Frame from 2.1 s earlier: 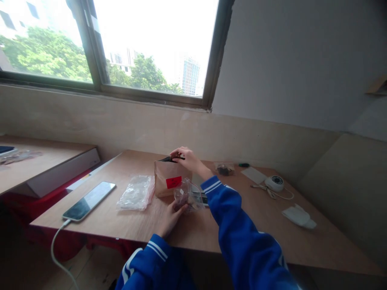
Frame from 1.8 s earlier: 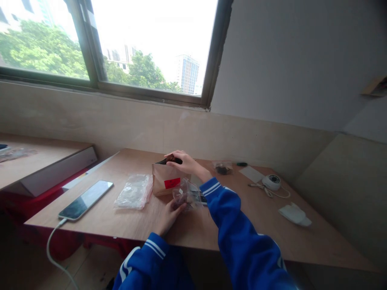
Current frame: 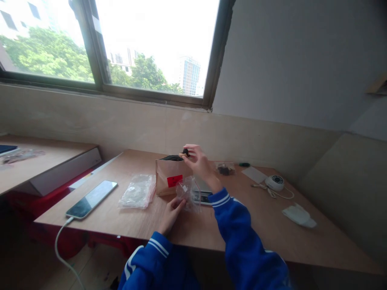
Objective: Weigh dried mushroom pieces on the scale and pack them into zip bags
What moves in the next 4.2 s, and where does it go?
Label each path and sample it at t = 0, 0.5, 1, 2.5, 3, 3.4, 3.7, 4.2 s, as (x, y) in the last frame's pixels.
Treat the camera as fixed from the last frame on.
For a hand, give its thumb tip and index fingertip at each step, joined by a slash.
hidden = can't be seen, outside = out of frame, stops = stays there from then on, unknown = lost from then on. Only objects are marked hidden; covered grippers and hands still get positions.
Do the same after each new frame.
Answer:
clear zip bag: (188, 193) (189, 195) (194, 193) (195, 198) (186, 209) (141, 209) (140, 189) (140, 189)
left hand: (186, 201)/(188, 201) (186, 201)/(187, 201) (187, 202)/(188, 197) (189, 207)/(190, 205) (182, 197)/(181, 200) (135, 192)/(135, 193) (131, 177)/(121, 174) (143, 192)/(145, 188)
right hand: (184, 157)/(184, 150) (185, 164)/(180, 157) (192, 198)/(187, 197) (203, 192)/(201, 194) (195, 197)/(193, 203) (220, 180)/(218, 179) (220, 175)/(221, 169) (234, 168)/(234, 169)

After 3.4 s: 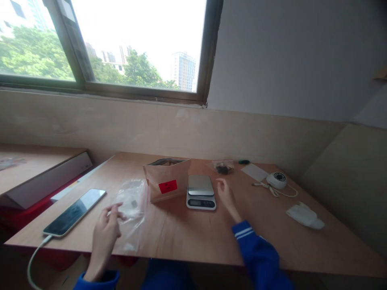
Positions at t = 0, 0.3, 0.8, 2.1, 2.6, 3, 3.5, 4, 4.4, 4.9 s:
clear zip bag: (130, 222) (130, 197) (130, 197) hidden hidden hidden hidden hidden hidden hidden
clear zip bag: (223, 168) (223, 168) (229, 168) (178, 226) (203, 233) (191, 215) (183, 205) (183, 206) (181, 203) (185, 199)
handful of dried mushroom slices: hidden hidden hidden hidden (199, 237) (189, 218) (182, 207) (186, 205) (192, 202) (179, 151)
left hand: (119, 204)/(122, 203) (118, 185)/(108, 181) (134, 200)/(137, 194) (190, 232)/(192, 235) (186, 252)/(184, 267) (188, 230)/(189, 210) (184, 216)/(186, 207) (184, 216)/(186, 210) (181, 212)/(184, 206) (180, 209)/(181, 205)
right hand: (218, 182)/(216, 181) (218, 175)/(219, 168) (233, 168)/(233, 168) (191, 232)/(188, 238) (223, 217)/(220, 219) (205, 200)/(202, 200) (187, 207)/(181, 199) (186, 209)/(180, 203) (192, 203)/(194, 198) (180, 154)/(186, 150)

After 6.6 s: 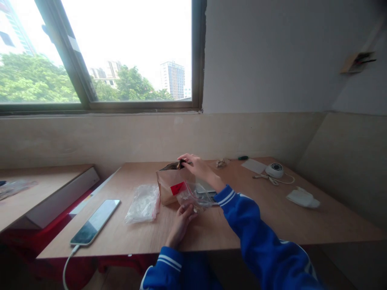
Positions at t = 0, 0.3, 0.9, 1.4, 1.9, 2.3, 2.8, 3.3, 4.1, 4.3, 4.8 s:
clear zip bag: (194, 197) (192, 197) (191, 197) (191, 200) (189, 200) (191, 203) (197, 208) (168, 214) (143, 205) (143, 205) hidden
clear zip bag: (221, 163) (221, 163) (221, 163) (221, 163) (221, 163) (221, 163) (221, 163) (221, 163) (225, 170) (231, 185) (208, 224)
small dried mushroom piece: hidden hidden hidden (207, 194) (168, 160) hidden hidden hidden hidden hidden hidden

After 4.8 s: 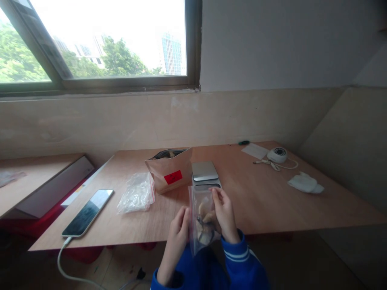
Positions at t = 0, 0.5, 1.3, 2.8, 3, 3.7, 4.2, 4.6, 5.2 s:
clear zip bag: (204, 217) (181, 208) (184, 216) (185, 196) (185, 192) stops
pale dried mushroom piece: hidden hidden hidden hidden (198, 188) (161, 145) hidden hidden hidden
left hand: (191, 213)/(194, 219) (189, 213)/(187, 212) (192, 220)/(193, 224) (193, 201)/(193, 196) (193, 200)/(193, 196) (192, 198)/(192, 193) (192, 198)/(193, 192) (191, 198)/(191, 191) (189, 198)/(190, 193)
right hand: (213, 189)/(210, 190) (192, 214)/(190, 213) (197, 218)/(190, 224) (186, 200)/(184, 196) (190, 194)/(190, 194) (165, 148)/(164, 142) (162, 163)/(162, 167) (183, 161)/(177, 160) (188, 196)/(183, 185)

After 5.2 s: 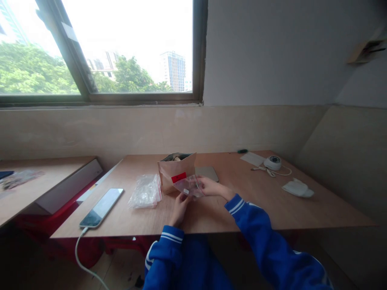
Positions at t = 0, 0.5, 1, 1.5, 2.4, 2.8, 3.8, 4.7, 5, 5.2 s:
clear zip bag: (189, 187) (189, 186) (188, 185) (190, 186) (191, 185) (190, 186) (195, 194) (146, 188) (147, 187) (145, 193)
brown dried mushroom piece: (200, 184) (196, 170) (182, 154) (182, 160) hidden hidden hidden hidden hidden hidden
left hand: (193, 195)/(193, 192) (190, 193)/(191, 194) (191, 193)/(192, 195) (191, 193)/(192, 192) (190, 194)/(192, 193) (190, 194)/(192, 193) (187, 198)/(187, 199) (138, 172)/(135, 176) (153, 179)/(151, 174) (157, 187)/(155, 181)
right hand: (192, 192)/(187, 183) (198, 169)/(196, 166) (182, 153)/(179, 152) (183, 155)/(180, 160) (190, 159)/(192, 147) (177, 161)/(175, 164) (204, 189)/(203, 192) (231, 195)/(226, 195) stops

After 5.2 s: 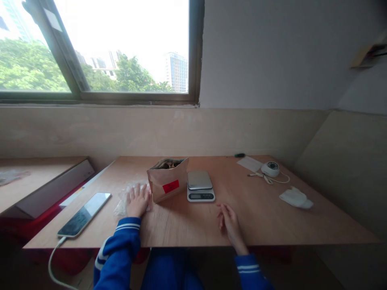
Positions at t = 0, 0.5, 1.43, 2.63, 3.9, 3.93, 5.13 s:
brown paper pouch with red label: (169, 179) (169, 179) (166, 170) (170, 175) stops
left hand: (147, 192)/(145, 185) (142, 192)/(140, 181) (161, 171)/(155, 165) (193, 203)/(195, 209) (171, 196)/(175, 194) (170, 197)/(174, 193) (169, 190)/(168, 191)

